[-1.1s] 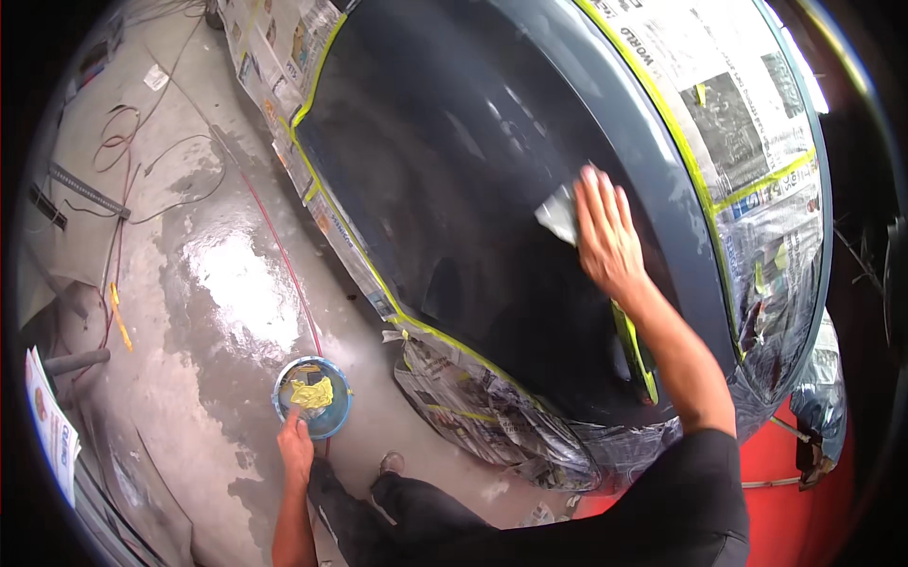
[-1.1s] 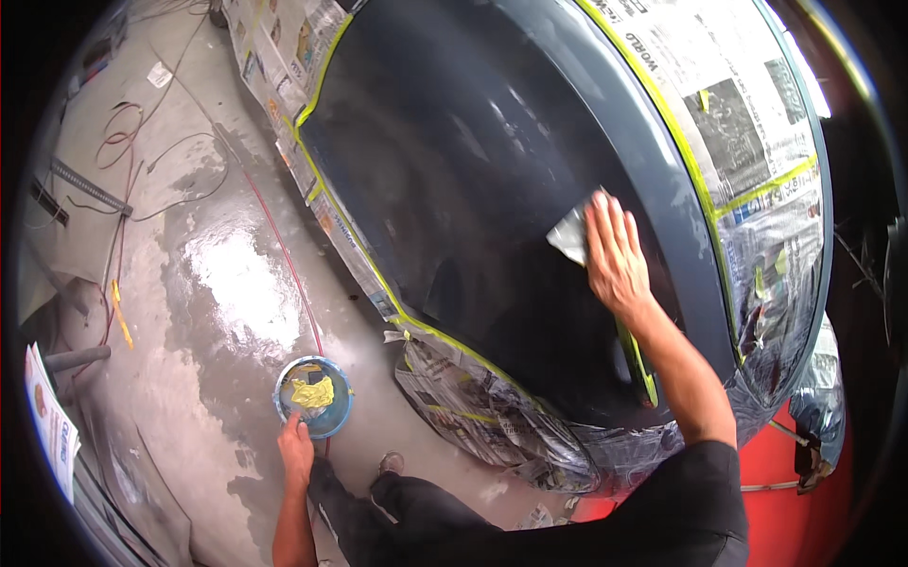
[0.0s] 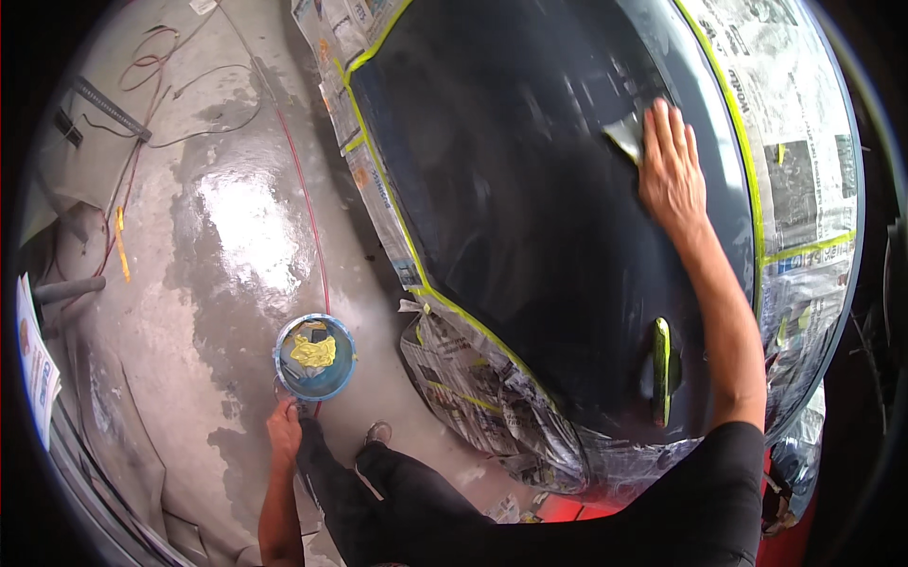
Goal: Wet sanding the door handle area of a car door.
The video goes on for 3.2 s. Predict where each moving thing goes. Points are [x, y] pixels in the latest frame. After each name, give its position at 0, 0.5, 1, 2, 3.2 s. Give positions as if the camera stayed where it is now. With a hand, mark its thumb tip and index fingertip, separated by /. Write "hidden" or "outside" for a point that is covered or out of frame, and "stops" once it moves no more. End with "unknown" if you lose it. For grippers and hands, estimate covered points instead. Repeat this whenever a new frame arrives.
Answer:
grey sandpaper sheet: [629, 136] [619, 85] [627, 63] [624, 85] [319, 355]
left hand: [293, 409]/[293, 399] [281, 417]/[279, 411] [282, 422]/[280, 416] [276, 419]/[277, 414] [314, 355]/[312, 351]
right hand: [649, 139]/[650, 101] [636, 89]/[635, 54] [638, 72]/[638, 39] [650, 92]/[639, 52] [331, 359]/[335, 351]

